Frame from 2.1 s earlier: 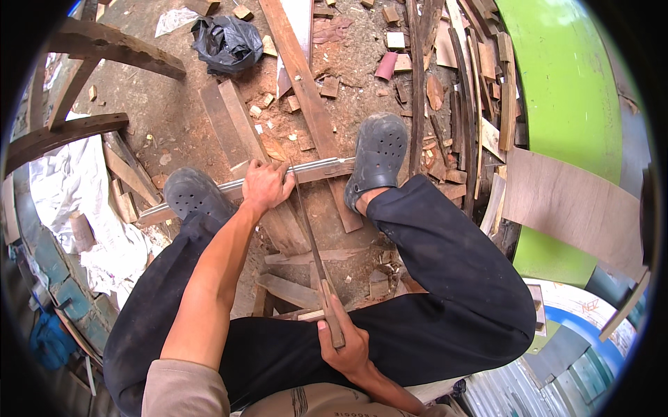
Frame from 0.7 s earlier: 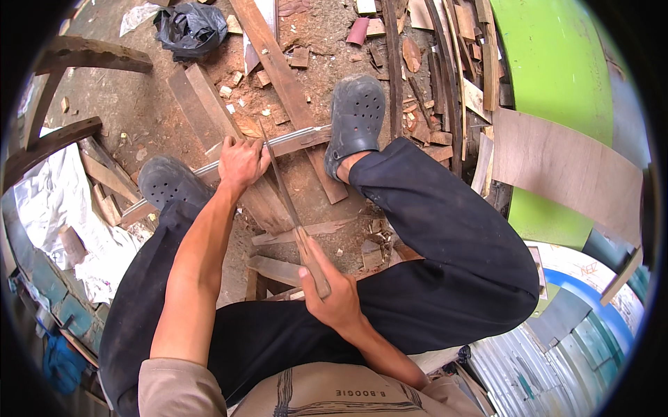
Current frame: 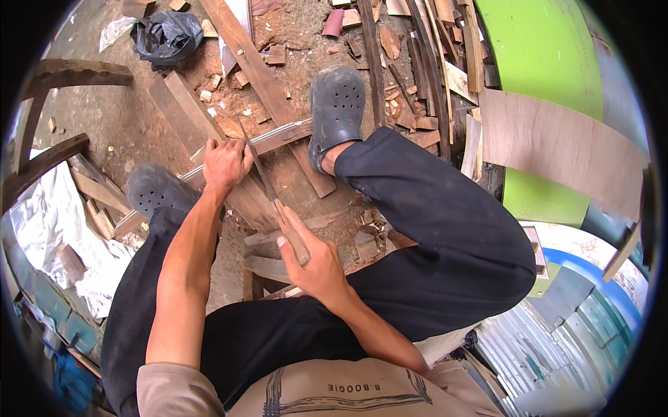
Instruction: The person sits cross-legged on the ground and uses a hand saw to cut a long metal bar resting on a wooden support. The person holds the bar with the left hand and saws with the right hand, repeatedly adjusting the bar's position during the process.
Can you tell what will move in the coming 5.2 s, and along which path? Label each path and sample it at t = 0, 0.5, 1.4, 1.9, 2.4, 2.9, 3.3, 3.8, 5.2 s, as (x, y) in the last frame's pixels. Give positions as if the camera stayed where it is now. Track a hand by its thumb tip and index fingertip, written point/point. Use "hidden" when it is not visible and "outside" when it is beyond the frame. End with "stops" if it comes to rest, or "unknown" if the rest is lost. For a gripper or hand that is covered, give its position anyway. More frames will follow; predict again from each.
hand saw with wooden handle: (271, 194) (285, 217) (268, 191) (275, 189) (275, 204) (284, 222) (277, 208) (287, 231) (266, 180)
left hand: (247, 147)/(240, 148) (247, 148)/(240, 148) (247, 143)/(239, 147) (238, 139)/(225, 136) (248, 161)/(232, 143) (242, 161)/(233, 142) stops
right hand: (286, 246)/(293, 212) (295, 267)/(300, 227) (280, 237)/(287, 202) (294, 234)/(301, 204) (288, 245)/(294, 211) (302, 265)/(307, 232) (294, 253)/(300, 220) (304, 277)/(310, 242) (279, 223)/(286, 191)

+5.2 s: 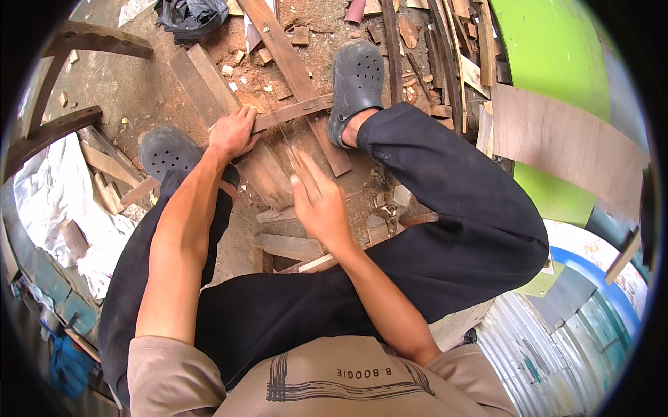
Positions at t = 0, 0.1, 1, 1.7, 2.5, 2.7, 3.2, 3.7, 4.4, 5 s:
hand saw with wooden handle: (290, 146) (287, 142) (291, 159) (296, 163) (302, 181) (289, 158) (306, 185) (306, 157) (295, 162) (294, 146)
long wooden bar with metal rail: (232, 132) (232, 132) (231, 134) (233, 133) (231, 134) (228, 134) (231, 133) (225, 116) stops
left hand: (258, 134)/(251, 118) (258, 133)/(250, 119) (259, 136)/(252, 120) (262, 132)/(252, 117) (259, 133)/(252, 117) (256, 132)/(250, 116) (256, 132)/(248, 117) (242, 84)/(226, 61) (227, 82)/(211, 57) (211, 57)/(175, 13)
right hand: (301, 188)/(309, 158) (297, 180)/(305, 150) (305, 203)/(312, 171) (307, 197)/(315, 166) (315, 224)/(320, 191) (300, 195)/(307, 165) (315, 231)/(325, 193) (317, 202)/(329, 168) (304, 201)/(312, 170) (300, 175)/(307, 147)

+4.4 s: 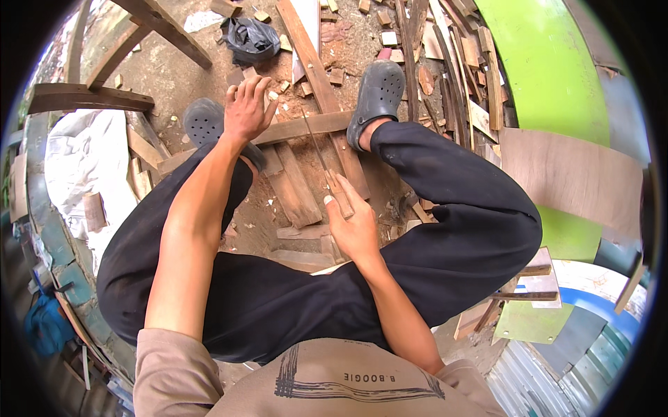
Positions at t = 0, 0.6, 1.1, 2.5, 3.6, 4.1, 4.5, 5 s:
hand saw with wooden handle: (325, 167) (325, 157) (327, 165) (340, 191) stops
long wooden bar with metal rail: (266, 134) (266, 134) (266, 134) (274, 144) (268, 160) stops
left hand: (275, 101)/(267, 76) (275, 70)/(257, 29) (247, 113)/(233, 83) (253, 162)/(241, 143) (250, 177)/(242, 166) stops
right hand: (328, 199)/(338, 177) (327, 181)/(335, 162) (323, 180)/(332, 156) (355, 230)/(363, 205) (351, 236)/(358, 207) (342, 218)/(347, 188) (350, 232)/(355, 206) (343, 224)/(349, 198)

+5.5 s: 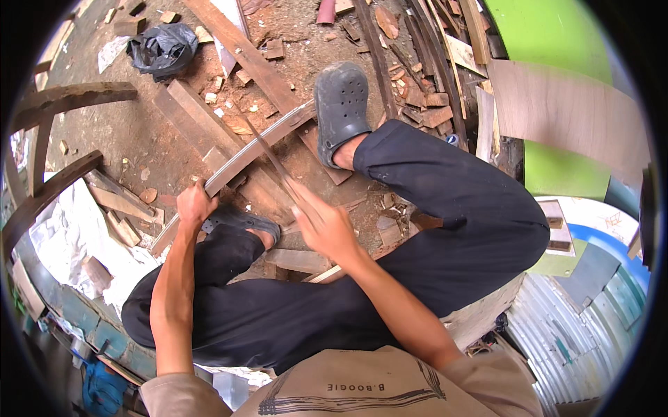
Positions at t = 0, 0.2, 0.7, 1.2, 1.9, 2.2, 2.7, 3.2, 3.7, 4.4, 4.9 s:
hand saw with wooden handle: (277, 165) (287, 186) (302, 203) (312, 212) (266, 146) (295, 187) (284, 171) (272, 154) (273, 154) (311, 203) (286, 173)
right hand: (302, 218)/(300, 185) (307, 231)/(305, 197) (323, 247)/(322, 214) (340, 263)/(341, 232) (295, 185)/(294, 160) (325, 230)/(326, 202) (310, 217)/(306, 187) (291, 186)/(292, 160) (288, 186)/(292, 161) (334, 247)/(328, 213) (329, 221)/(317, 186)

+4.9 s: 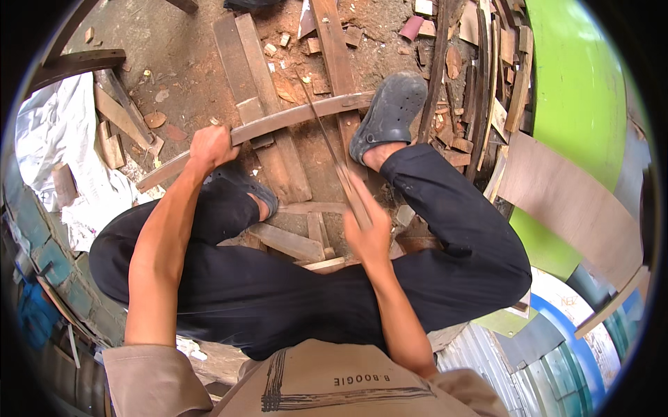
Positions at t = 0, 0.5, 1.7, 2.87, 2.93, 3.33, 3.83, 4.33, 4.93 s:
hand saw with wooden handle: (333, 154) (322, 113) (391, 215) (359, 232) (368, 234) (396, 203) (390, 198) (386, 194) (355, 197)
long wooden bar with metal rail: (259, 126) (263, 126) (256, 122) (259, 127) (259, 127) (262, 124) (270, 132) (261, 132) (252, 138)
left hand: (235, 146)/(225, 138) (240, 148)/(229, 143) (238, 137)/(229, 118) (237, 74)/(243, 83) (234, 77)/(239, 84) (259, 134)/(242, 115) (257, 150)/(239, 124) (244, 152)/(232, 132) (230, 159)/(225, 135)
right hand: (355, 216)/(358, 179) (344, 181)/(346, 148) (401, 272)/(415, 239) (388, 290)/(391, 243) (389, 289)/(392, 244) (392, 266)/(404, 228) (390, 260)/(402, 221) (391, 252)/(402, 217) (371, 255)/(381, 222)

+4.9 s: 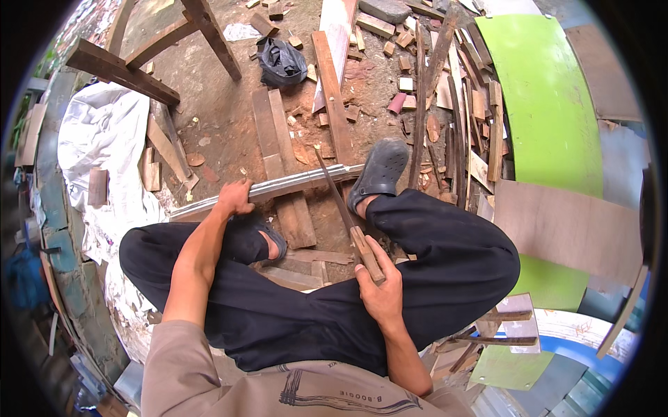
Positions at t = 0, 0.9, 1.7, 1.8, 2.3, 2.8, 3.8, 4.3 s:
hand saw with wooden handle: (347, 217) (339, 221) (339, 229) (339, 228) (326, 208) (326, 198) (320, 191) (319, 192)
right hand: (361, 266)/(368, 238) (347, 261)/(355, 235) (351, 272)/(360, 247) (351, 272)/(360, 247) (333, 248)/(341, 219) (335, 232)/(340, 210) (329, 218)/(335, 200) (324, 224)/(333, 201)

